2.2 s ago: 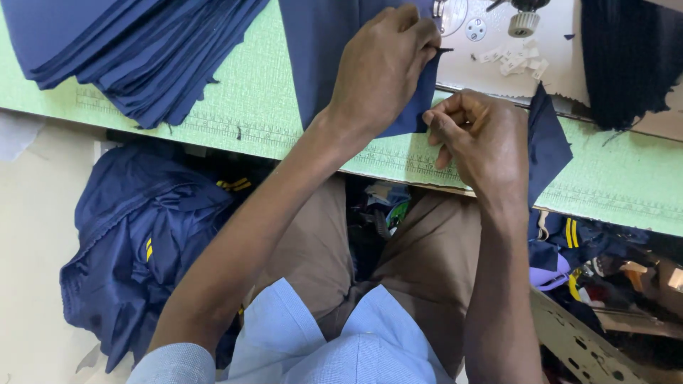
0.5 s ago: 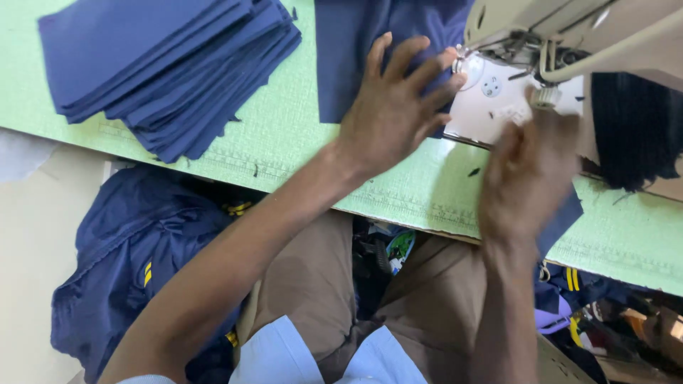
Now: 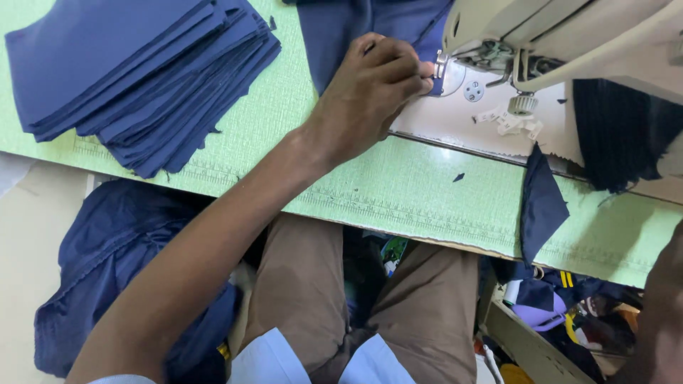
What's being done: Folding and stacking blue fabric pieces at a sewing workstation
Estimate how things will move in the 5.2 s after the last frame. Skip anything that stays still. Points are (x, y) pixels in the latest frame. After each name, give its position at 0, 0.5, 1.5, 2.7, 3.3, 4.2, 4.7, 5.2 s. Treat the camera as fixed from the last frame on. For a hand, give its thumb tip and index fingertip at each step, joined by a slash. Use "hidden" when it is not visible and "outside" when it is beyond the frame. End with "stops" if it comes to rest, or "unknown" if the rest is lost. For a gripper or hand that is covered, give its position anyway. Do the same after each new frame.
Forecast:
blue fabric panel: (363, 37) (353, 26) (373, 50) stops
blue fabric panel: (96, 51) (96, 51) (195, 96) (353, 193) (353, 193) (348, 197) (348, 191) (353, 173)
small pointed navy fabric piece: (429, 51) (434, 31) (423, 65) hidden hidden hidden hidden hidden
small pointed navy fabric piece: (541, 203) (541, 203) (541, 203) (550, 188) (511, 198) (420, 130) (419, 134) (429, 104)
left hand: (423, 92)/(432, 86) (412, 82)/(434, 82) (307, 167)/(339, 139) (523, 196)/(544, 191) (522, 213)/(510, 190) (431, 98)/(424, 84) (422, 149)/(434, 113) (428, 117)/(441, 85)

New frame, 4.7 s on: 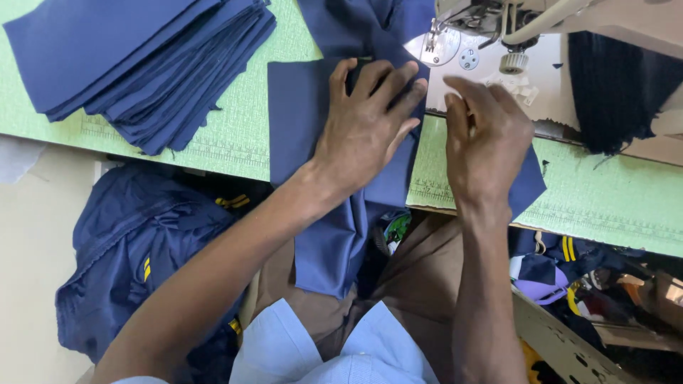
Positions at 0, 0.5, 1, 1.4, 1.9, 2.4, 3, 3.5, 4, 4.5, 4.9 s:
blue fabric panel: (341, 165) (345, 147) (340, 148) (351, 116) (350, 94) (344, 94) (337, 84) (340, 84) (344, 97) (356, 75) (351, 70)
small pointed navy fabric piece: (408, 107) (414, 75) (400, 47) hidden hidden hidden hidden hidden hidden hidden hidden
small pointed navy fabric piece: (528, 181) (528, 181) (528, 181) (528, 181) (528, 181) (528, 181) (528, 181) (528, 181) (528, 181) (528, 181) (478, 179)
small white label: hidden hidden hidden hidden (533, 99) (466, 132) (412, 94) (417, 93) (424, 74) (426, 7) hidden
left hand: (412, 123)/(422, 85) (417, 90)/(427, 56) (398, 119)/(412, 90) (401, 26)/(412, 15) (401, 113)/(412, 79) (459, 135)/(475, 133) (411, 103)/(413, 91) (409, 128)/(412, 109) (399, 105)/(421, 74) (427, 27)/outside (474, 164)/(464, 159)
right hand: (451, 95)/(446, 79) (584, 76)/(577, 60) unknown

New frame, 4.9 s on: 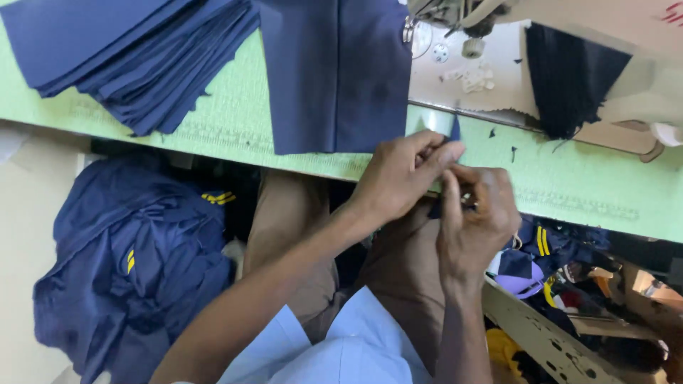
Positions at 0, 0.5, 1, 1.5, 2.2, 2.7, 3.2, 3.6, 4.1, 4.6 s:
blue fabric panel: (336, 64) (327, 67) (324, 73) (336, 65) (330, 46) (335, 21) (316, 9) (324, 10) (343, 16) (343, 16)
blue fabric panel: (75, 32) (75, 32) (75, 32) (75, 32) (75, 32) (75, 32) (75, 32) (75, 32) (62, 9) (263, 72)
small pointed navy fabric piece: (452, 155) (386, 120) (389, 121) (397, 119) (392, 95) (390, 52) (373, 12) (386, 12) (378, 25) hidden
left hand: (450, 148)/(441, 147) (390, 88)/(398, 76) (395, 93)/(401, 61) (406, 134)/(403, 91) (393, 117)/(401, 69) (379, 97)/(394, 85) (378, 58)/(387, 50) (380, 58)/(393, 52) outside/(131, 6) (321, 141)/(349, 99)
right hand: (444, 168)/(453, 168) (391, 142)/(390, 148) (402, 142)/(404, 152) (426, 96)/(420, 79) (413, 83)/(413, 53) (504, 120)/(507, 98) unknown

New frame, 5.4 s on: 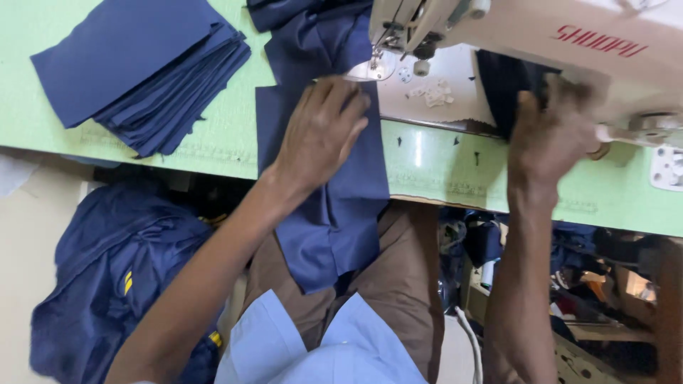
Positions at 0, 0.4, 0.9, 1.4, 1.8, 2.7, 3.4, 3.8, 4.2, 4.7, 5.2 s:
blue fabric panel: (322, 176) (325, 174) (321, 170) (321, 170) (320, 178) (317, 169) (308, 151) (313, 139) (313, 121) (310, 101) (306, 101)
small pointed navy fabric piece: hidden hidden hidden (459, 160) (368, 135) (362, 110) (362, 81) (359, 65) hidden hidden hidden
stack of dark pointed fabric pieces: (512, 91) (496, 104) (504, 109) stops
small white label: hidden hidden hidden hidden hidden hidden hidden hidden hidden (452, 100) (418, 117)
left hand: (362, 121)/(360, 101) (386, 145)/(384, 133) (496, 150)/(513, 125) (459, 166)/(448, 167) (370, 104)/(367, 100) (374, 131)/(372, 94) (371, 103)/(373, 84) (358, 107)/(364, 102) unknown
right hand: (527, 96)/(535, 84) (501, 129)/(502, 127) (520, 126)/(516, 130) (446, 185)/(455, 168) (377, 156)/(390, 152) (395, 107)/(390, 103) unknown

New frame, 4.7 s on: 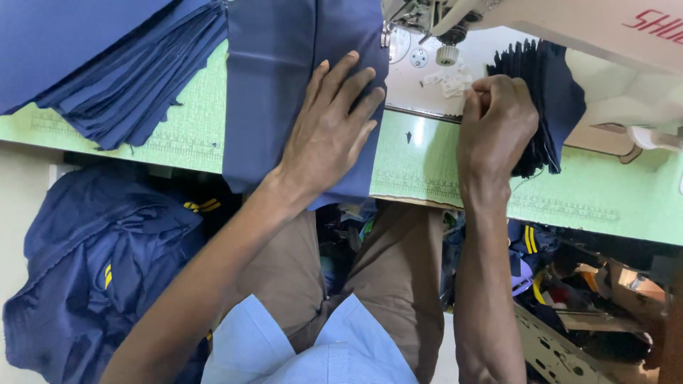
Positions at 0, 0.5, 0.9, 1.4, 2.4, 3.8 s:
small white label: (470, 92) (430, 115) (395, 122) (373, 85) hidden hidden
left hand: (374, 128)/(383, 95) (413, 125)/(436, 117) (392, 125)/(386, 125) (365, 126)/(377, 84) unknown
right hand: (474, 91)/(476, 93) (439, 131)/(442, 145) (402, 123)/(403, 133) (385, 81)/(384, 87) (458, 155)/(463, 144) (377, 139)/(376, 150)

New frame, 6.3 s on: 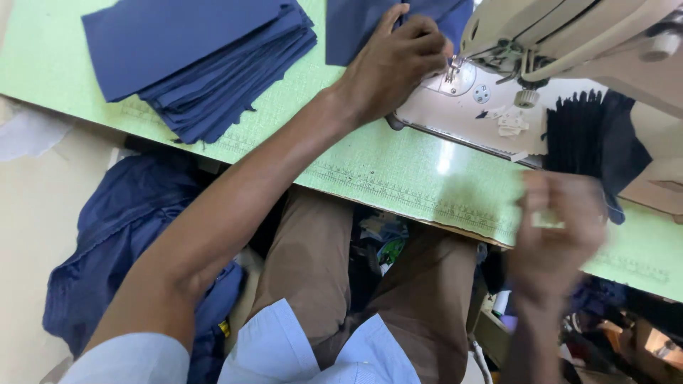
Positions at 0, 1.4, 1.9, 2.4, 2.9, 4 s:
blue fabric panel: (379, 27) (428, 53) stops
blue fabric panel: (171, 37) (347, 193) (364, 192) (360, 178) (360, 178) (362, 187)
small pointed navy fabric piece: (450, 27) (438, 45) (438, 45) (438, 45) (438, 45) hidden
small pointed navy fabric piece: hidden hidden (636, 137) (652, 161) (498, 174) (426, 109)
right hand: (550, 182)/(538, 182) (372, 304)/(383, 312) (612, 164)/(606, 165) outside/(670, 188) (495, 195)/(499, 183) (460, 101)/(458, 88)

